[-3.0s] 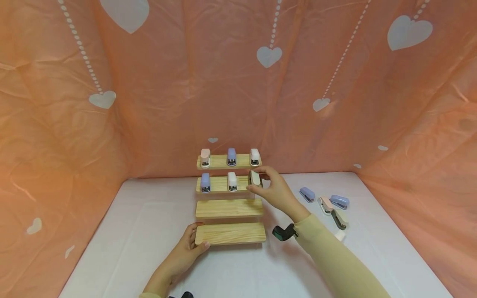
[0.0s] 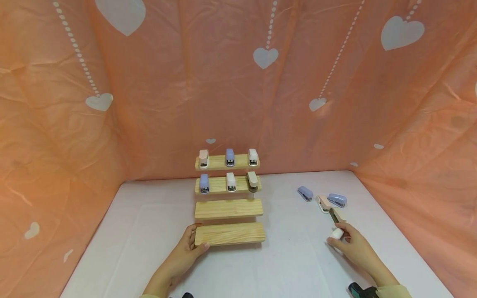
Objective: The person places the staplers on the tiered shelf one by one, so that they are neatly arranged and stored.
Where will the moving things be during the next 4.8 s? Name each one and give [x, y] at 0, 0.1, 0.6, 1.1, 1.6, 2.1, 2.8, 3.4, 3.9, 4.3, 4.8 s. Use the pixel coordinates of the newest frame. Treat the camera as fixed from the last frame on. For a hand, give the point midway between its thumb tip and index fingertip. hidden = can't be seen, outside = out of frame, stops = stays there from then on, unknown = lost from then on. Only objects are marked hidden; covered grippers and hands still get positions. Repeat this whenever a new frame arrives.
white mini stapler: [336, 235] [336, 235] [320, 233] [287, 221] [250, 215] [218, 215] [209, 210] stops
right hand: [328, 232] [327, 232] [314, 228] [281, 220] [245, 214] [212, 214] [203, 210] [202, 209] [201, 208] [203, 208] [213, 207]

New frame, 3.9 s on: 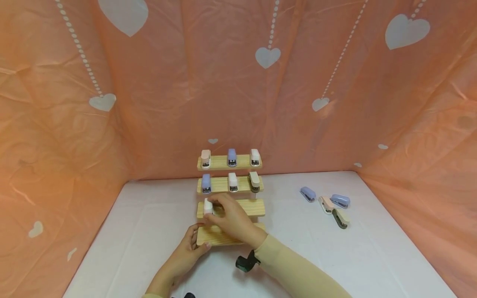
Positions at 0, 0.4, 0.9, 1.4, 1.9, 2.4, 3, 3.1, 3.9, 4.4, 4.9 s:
lavender mini stapler: [308, 194] [308, 194] [308, 194] [308, 194] [308, 194] [308, 194] [306, 192] [306, 193] [304, 195] [303, 196] [300, 200]
right hand: [203, 208] [205, 208] [215, 207] [238, 192] [278, 178] [296, 182] [297, 189] [297, 191] [299, 192] [298, 192] [295, 197]

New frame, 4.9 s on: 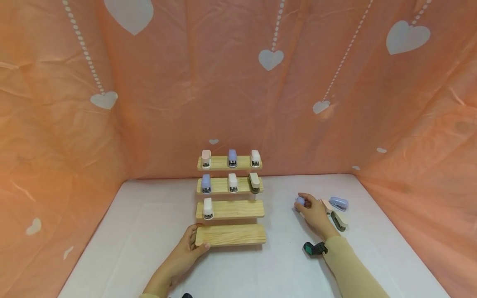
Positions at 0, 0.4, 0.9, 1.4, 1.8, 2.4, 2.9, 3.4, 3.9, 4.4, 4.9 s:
lavender mini stapler: [300, 202] [294, 202] [286, 205] [271, 208] [256, 208] [240, 206] [235, 206] stops
right hand: [294, 198] [289, 200] [281, 206] [268, 209] [253, 209] [235, 207] [230, 207] [232, 209] [256, 210] [295, 206] [315, 206]

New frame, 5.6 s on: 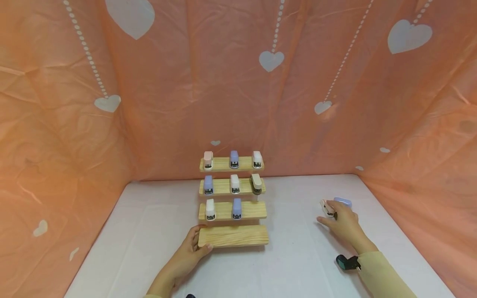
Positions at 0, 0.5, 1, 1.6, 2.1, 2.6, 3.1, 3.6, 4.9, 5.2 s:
pink mini stapler: [327, 207] [327, 207] [326, 207] [324, 206] [315, 208] [309, 210] [287, 209] [269, 212] [259, 207] [259, 207]
right hand: [320, 210] [323, 210] [323, 207] [320, 204] [310, 208] [304, 208] [282, 208] [264, 213] [268, 205] [296, 205]

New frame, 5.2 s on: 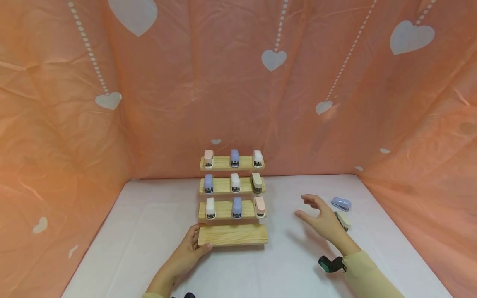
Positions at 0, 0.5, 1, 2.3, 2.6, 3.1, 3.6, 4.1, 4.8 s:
cream and olive mini stapler: [343, 220] [343, 220] [342, 222] [339, 219] [335, 220] [319, 216] [290, 225] [267, 231] [231, 233]
right hand: [296, 205] [331, 206] [342, 213] [334, 220] [330, 219] [313, 215] [286, 227] [264, 234] [229, 240]

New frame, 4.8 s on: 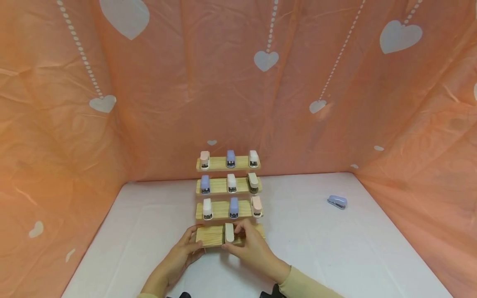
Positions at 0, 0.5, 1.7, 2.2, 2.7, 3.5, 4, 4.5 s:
cream and olive mini stapler: [229, 233] [214, 232] stops
right hand: [227, 240] [212, 240] [249, 238] [300, 207] [320, 198] [319, 207] [316, 206] [330, 193]

